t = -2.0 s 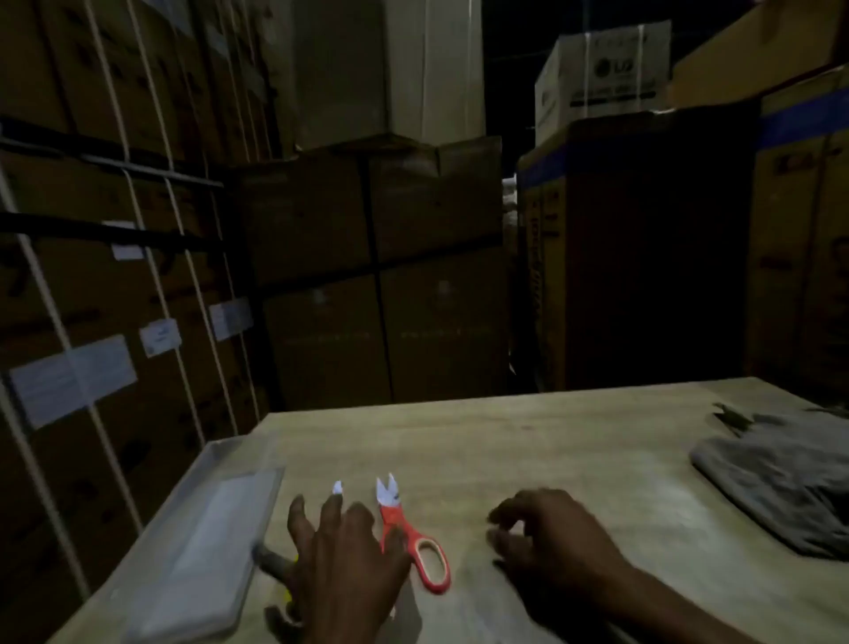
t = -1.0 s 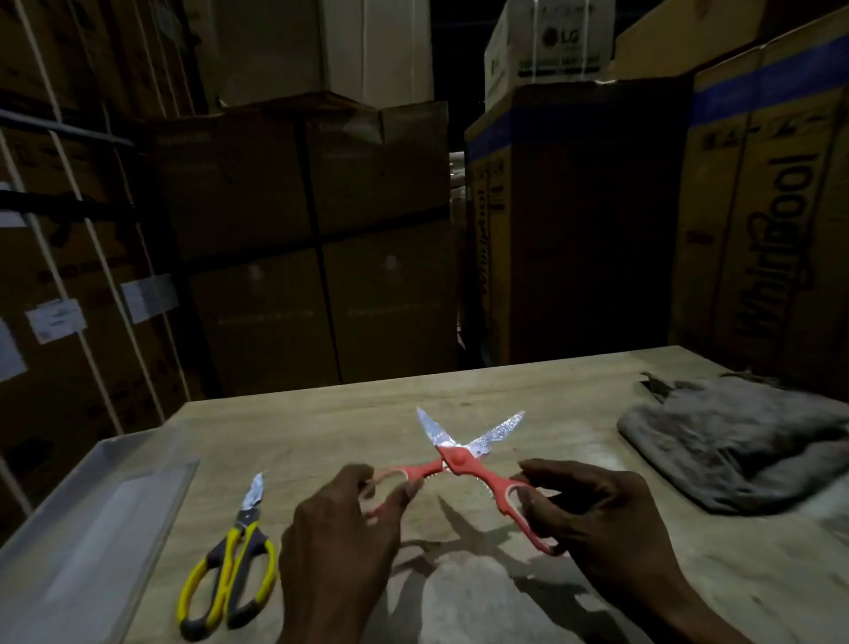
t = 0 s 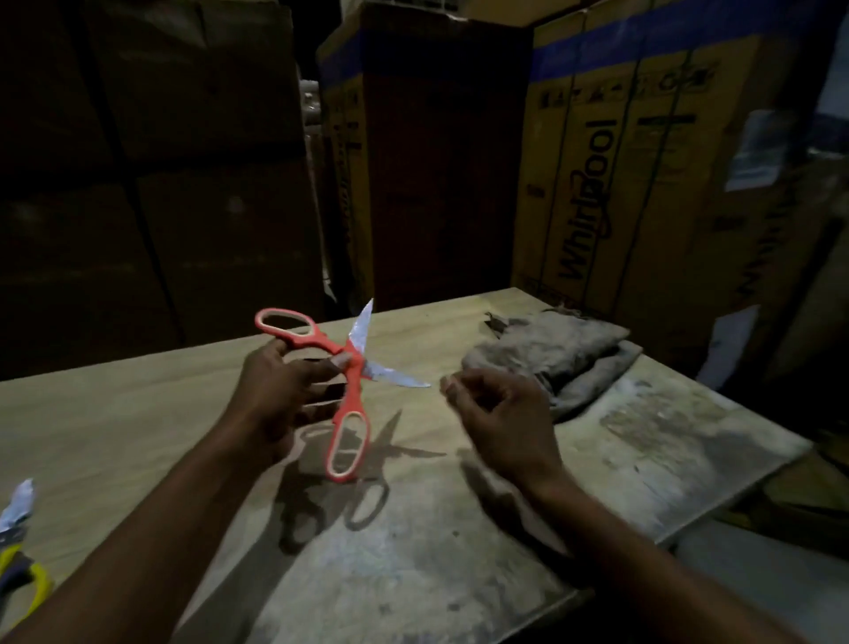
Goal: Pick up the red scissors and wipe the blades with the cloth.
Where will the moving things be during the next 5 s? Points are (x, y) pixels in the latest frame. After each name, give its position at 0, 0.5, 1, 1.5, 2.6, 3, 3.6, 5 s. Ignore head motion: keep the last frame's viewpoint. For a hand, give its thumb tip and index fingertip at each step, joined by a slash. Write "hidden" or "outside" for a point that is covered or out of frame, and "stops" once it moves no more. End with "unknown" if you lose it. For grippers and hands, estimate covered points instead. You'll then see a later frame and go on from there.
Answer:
red-handled scissors: (352, 361) (376, 393) (314, 412) (298, 433) stops
gray cloth: (557, 356) (537, 350) (543, 352) (461, 406) (445, 414) (451, 412) (455, 413) (468, 412)
left hand: (350, 368)/(335, 344) (379, 398)/(361, 370) (308, 409)/(309, 374) (297, 427)/(292, 386) (299, 407)/(291, 368) (297, 418)/(289, 377) (304, 423)/(283, 371) (305, 424)/(283, 373)
right hand: (446, 376)/(443, 382) (507, 409)/(516, 390) (462, 382)/(457, 382) (360, 409)/(353, 397) (323, 456)/(316, 396) (317, 455)/(312, 399) (318, 453)/(313, 392) (340, 459)/(315, 395)

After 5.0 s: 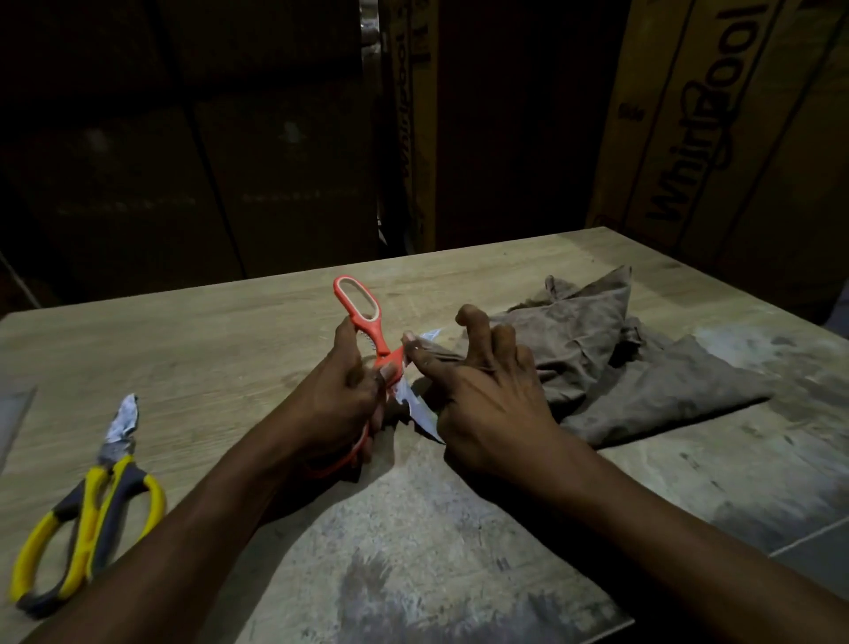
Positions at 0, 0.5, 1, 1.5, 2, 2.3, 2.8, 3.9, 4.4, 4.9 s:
red-handled scissors: (390, 365) (394, 362) (436, 360) (435, 357) (422, 355) (425, 373) (425, 375) (423, 367) (433, 364) (432, 365)
gray cloth: (610, 359) (658, 343) (608, 354) (619, 352) (606, 429) (634, 392) (606, 392) (624, 386) (669, 364) (659, 368)
left hand: (396, 361)/(370, 305) (403, 356)/(369, 299) (447, 356)/(409, 289) (445, 352)/(409, 290) (439, 365)/(400, 290) (429, 390)/(410, 305) (432, 391)/(426, 319) (427, 382)/(417, 313) (442, 383)/(433, 303) (441, 380)/(434, 305)
right hand: (438, 401)/(408, 330) (517, 350)/(498, 291) (737, 343)/(759, 384) (790, 296)/(776, 304) (528, 324)/(529, 301) (472, 372)/(467, 329) (439, 402)/(442, 368) (490, 382)/(456, 320) (539, 326)/(500, 287) (524, 341)/(486, 303)

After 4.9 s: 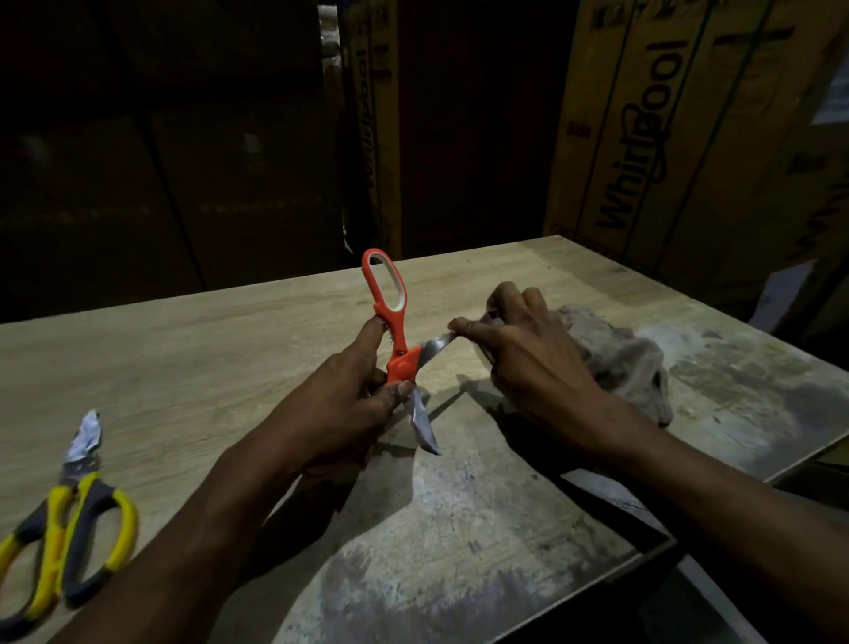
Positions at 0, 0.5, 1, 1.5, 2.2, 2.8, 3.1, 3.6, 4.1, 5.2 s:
red-handled scissors: (403, 367) (403, 366) (396, 370) (384, 366) (379, 371) (379, 369) (360, 334) (395, 349) (390, 335) (390, 374)
gray cloth: (606, 361) (569, 372) (602, 360) (590, 360) (546, 351) (554, 342) (525, 345) (537, 352) (520, 391) (593, 400)
left hand: (412, 380)/(403, 310) (408, 384)/(401, 304) (403, 383)/(391, 311) (389, 381)/(379, 320) (389, 384)/(376, 330) (388, 383)/(379, 330) (374, 347)/(352, 302) (407, 360)/(391, 318) (402, 352)/(385, 298) (406, 390)/(396, 343)
right hand: (488, 342)/(451, 307) (437, 361)/(417, 330) (489, 349)/(462, 294) (481, 354)/(485, 288) (447, 370)/(430, 298) (490, 359)/(512, 253) (566, 321)/(566, 315) (594, 367)/(610, 387) (534, 303)/(539, 286) (420, 395)/(424, 341)

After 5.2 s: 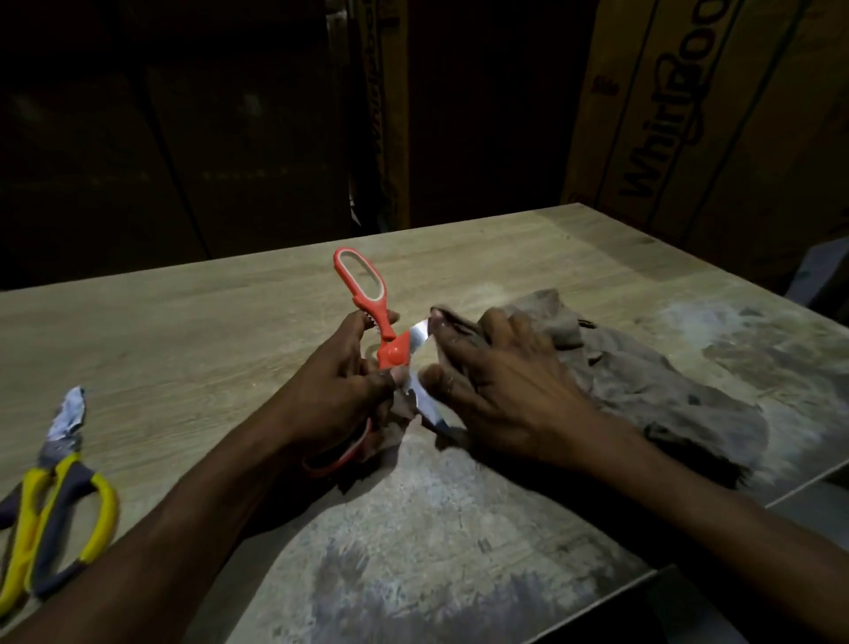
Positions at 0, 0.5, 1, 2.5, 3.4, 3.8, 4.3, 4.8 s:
gray cloth: (624, 385) (621, 383) (621, 377) (602, 385) (616, 389) (609, 402) (611, 386) (613, 369)
left hand: (411, 370)/(400, 318) (406, 366)/(395, 312) (400, 370)/(396, 316) (405, 359)/(404, 323) (398, 355)/(404, 325) (391, 337)/(398, 326) (377, 330)/(384, 312) (380, 331)/(384, 317)
right hand: (425, 378)/(432, 316) (430, 393)/(428, 318) (442, 366)/(426, 300) (447, 318)/(440, 310) (455, 319)/(447, 299) (432, 372)/(405, 362) (425, 351)/(411, 309) (449, 333)/(443, 292)

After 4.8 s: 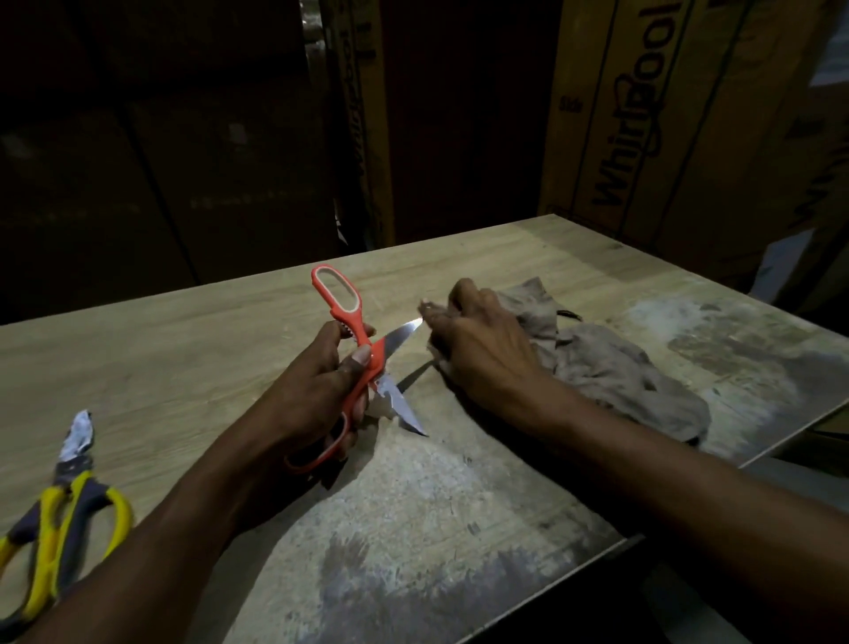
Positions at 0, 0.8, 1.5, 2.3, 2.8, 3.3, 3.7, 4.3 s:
red-handled scissors: (371, 359) (441, 369) (412, 366) (414, 389) (418, 391) (413, 389) (390, 355) (365, 314)
gray cloth: (586, 365) (598, 351) (548, 372) hidden hidden (581, 364) (603, 347) (586, 415)
left hand: (370, 341)/(373, 328) (447, 358)/(443, 341) (402, 337)/(419, 351) (415, 371)/(416, 372) (420, 374)/(419, 375) (415, 373)/(414, 369) (391, 340)/(394, 335) (361, 301)/(360, 291)
right hand: (434, 340)/(426, 303) (712, 339)/(755, 400) (528, 312)/(517, 305) unknown

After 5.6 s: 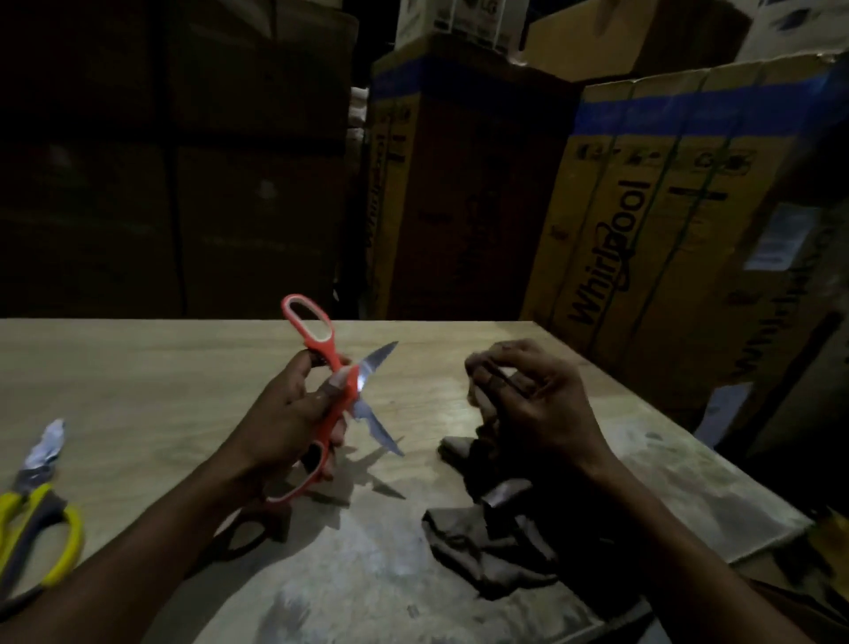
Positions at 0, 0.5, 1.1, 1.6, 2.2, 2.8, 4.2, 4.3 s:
red-handled scissors: (345, 385) (356, 422) (352, 420) (352, 420) (346, 414) (341, 417) (355, 392) (356, 387)
gray cloth: (511, 511) (531, 491) (519, 482) (534, 479) (530, 491) (523, 460) (532, 495) (545, 468)
left hand: (352, 370)/(354, 360) (357, 397)/(359, 399) (355, 401)/(350, 384) (361, 399)/(353, 377) (354, 394)/(343, 381) (346, 397)/(341, 388) (355, 372)/(351, 379) (351, 370)/(352, 375)
right hand: (481, 371)/(477, 366) (377, 428)/(387, 428) (363, 466)/(378, 468) (370, 490)/(385, 484) (351, 481)/(371, 477) (351, 451)/(373, 449) (555, 434)/(575, 449) (572, 381)/(587, 402)

